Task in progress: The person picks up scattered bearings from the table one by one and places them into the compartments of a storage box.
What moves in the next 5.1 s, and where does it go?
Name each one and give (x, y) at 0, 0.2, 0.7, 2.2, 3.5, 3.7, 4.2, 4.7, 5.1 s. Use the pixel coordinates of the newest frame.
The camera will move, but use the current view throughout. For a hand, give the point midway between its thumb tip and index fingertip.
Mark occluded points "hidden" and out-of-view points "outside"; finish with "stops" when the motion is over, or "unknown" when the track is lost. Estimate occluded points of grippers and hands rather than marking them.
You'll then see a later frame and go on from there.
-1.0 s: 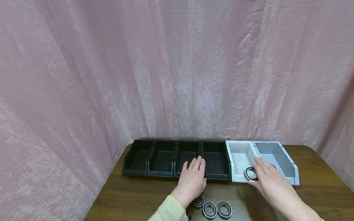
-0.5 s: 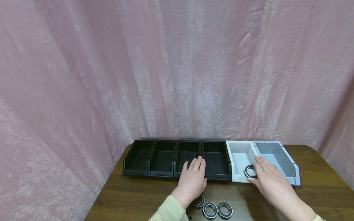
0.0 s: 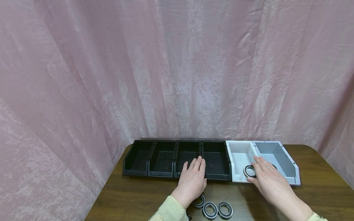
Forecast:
metal ball bearing: (251, 172) (250, 171) (248, 168) (246, 164) (245, 165) (245, 165) (245, 165) (245, 168) (245, 168)
right hand: (247, 171) (247, 171) (245, 169) (243, 164) stops

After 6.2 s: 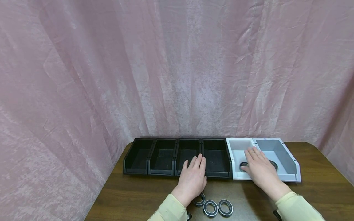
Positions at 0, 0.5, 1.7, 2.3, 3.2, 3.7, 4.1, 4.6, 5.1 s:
right hand: (241, 159) (240, 162) (232, 182) (226, 192) (222, 205) stops

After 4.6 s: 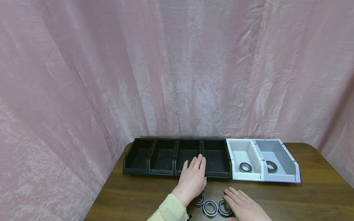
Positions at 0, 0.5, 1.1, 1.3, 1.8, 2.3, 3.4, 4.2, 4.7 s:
metal ball bearing: (225, 207) (225, 207) (225, 207) (225, 207) (225, 208) (225, 209) (229, 190) (226, 169) (221, 161)
right hand: (221, 208) (221, 208) (220, 208) (221, 208) (220, 209) (220, 209) (225, 191) (223, 169) (219, 161)

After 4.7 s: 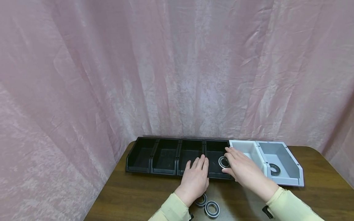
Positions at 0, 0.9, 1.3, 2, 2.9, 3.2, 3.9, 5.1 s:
metal ball bearing: (225, 162) (218, 156) (216, 155) (216, 158) (216, 162) (216, 163) stops
right hand: (222, 162) (216, 156) (214, 155) (214, 159) (214, 162) (215, 163) (216, 166) (215, 161)

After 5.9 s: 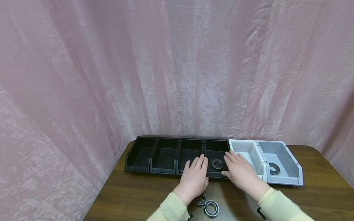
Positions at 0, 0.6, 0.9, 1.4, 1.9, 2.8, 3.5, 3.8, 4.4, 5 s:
metal ball bearing: (217, 164) (217, 164) (217, 164) (221, 164) (225, 165) (234, 166) (240, 166) (241, 167) hidden hidden
black and white compartment storage box: (214, 159) (214, 159) (216, 158) (218, 159) (222, 160) (230, 161) (237, 161) (238, 161) stops
left hand: (205, 167) (205, 167) (204, 166) (193, 163) (186, 165) (193, 166) (198, 166) stops
right hand: (221, 164) (223, 166) (224, 165) (226, 166) (230, 167) (240, 168) (246, 168) (244, 167) (229, 168) (227, 172)

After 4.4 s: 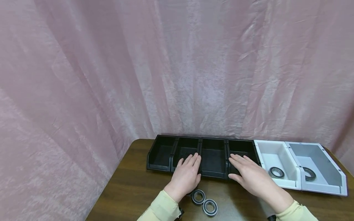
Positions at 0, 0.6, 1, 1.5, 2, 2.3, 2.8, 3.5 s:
left hand: (198, 165) (199, 166) (198, 166) (199, 166) (207, 178) (211, 189) (215, 200) (210, 207)

